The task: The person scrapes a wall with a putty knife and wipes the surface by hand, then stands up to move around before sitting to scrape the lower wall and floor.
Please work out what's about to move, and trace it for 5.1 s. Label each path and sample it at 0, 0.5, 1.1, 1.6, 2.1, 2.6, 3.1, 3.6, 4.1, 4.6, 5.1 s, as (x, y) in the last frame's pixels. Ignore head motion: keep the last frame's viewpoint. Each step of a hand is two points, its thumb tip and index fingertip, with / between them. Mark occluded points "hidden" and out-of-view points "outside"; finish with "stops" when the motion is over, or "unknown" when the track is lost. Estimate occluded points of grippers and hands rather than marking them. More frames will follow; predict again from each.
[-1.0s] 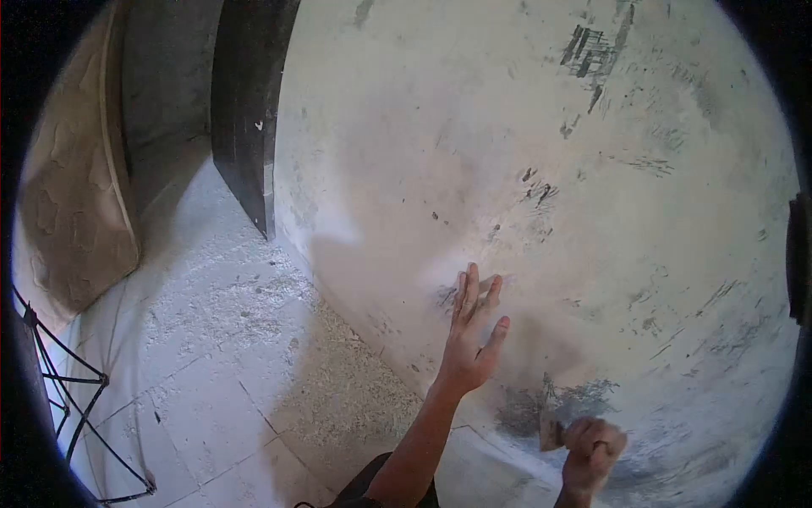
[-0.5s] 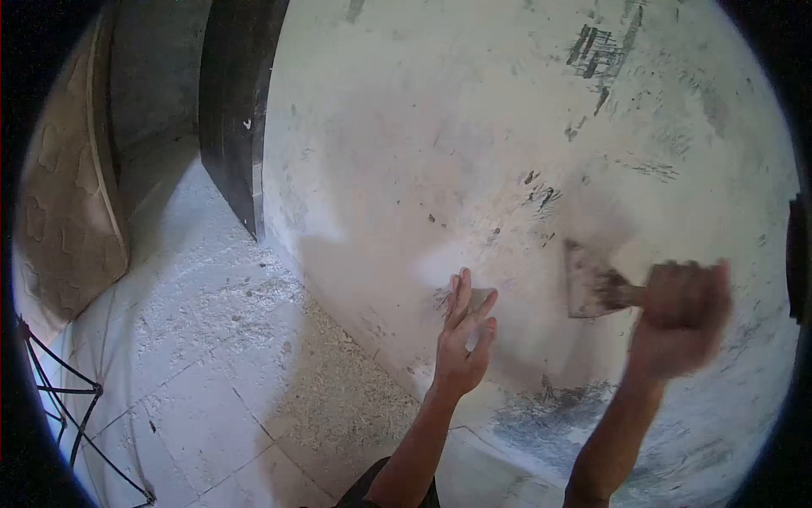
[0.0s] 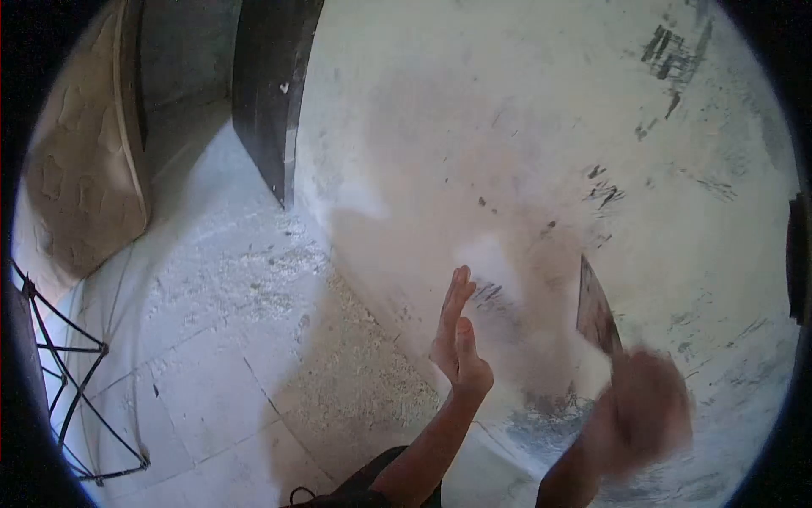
putty knife with wooden handle: (609, 334) (603, 323) (522, 328) (530, 479) outside outside outside outside outside outside (530, 505)
left hand: (463, 317)/(471, 279) (448, 329)/(454, 277) (413, 322)/(425, 273) (416, 323)/(434, 273) (513, 373)/(548, 306) (578, 403)/(597, 337) (654, 438)/(660, 380) outside/(576, 453) outside/(466, 500) (329, 474)/(393, 437) (263, 373)/(292, 332)
right hand: (624, 344)/(616, 336) (595, 340)/(602, 311) (556, 335)/(544, 338) (572, 472)/(560, 491) outside outside outside outside outside outside outside

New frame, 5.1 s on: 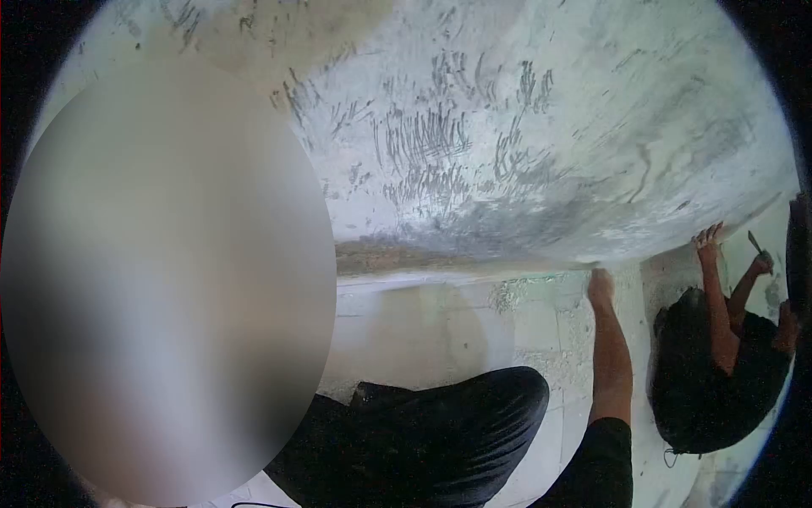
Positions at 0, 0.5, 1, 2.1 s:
putty knife with wooden handle: (464, 309) (341, 292) hidden (475, 326)
left hand: (97, 413)/(97, 386) (111, 416)/(112, 386) (129, 436)/(132, 413) (136, 473)/(133, 452)
right hand: (591, 278)/(593, 276) (344, 299)/(352, 294) (600, 335)/(603, 339) (492, 318)/(494, 324)

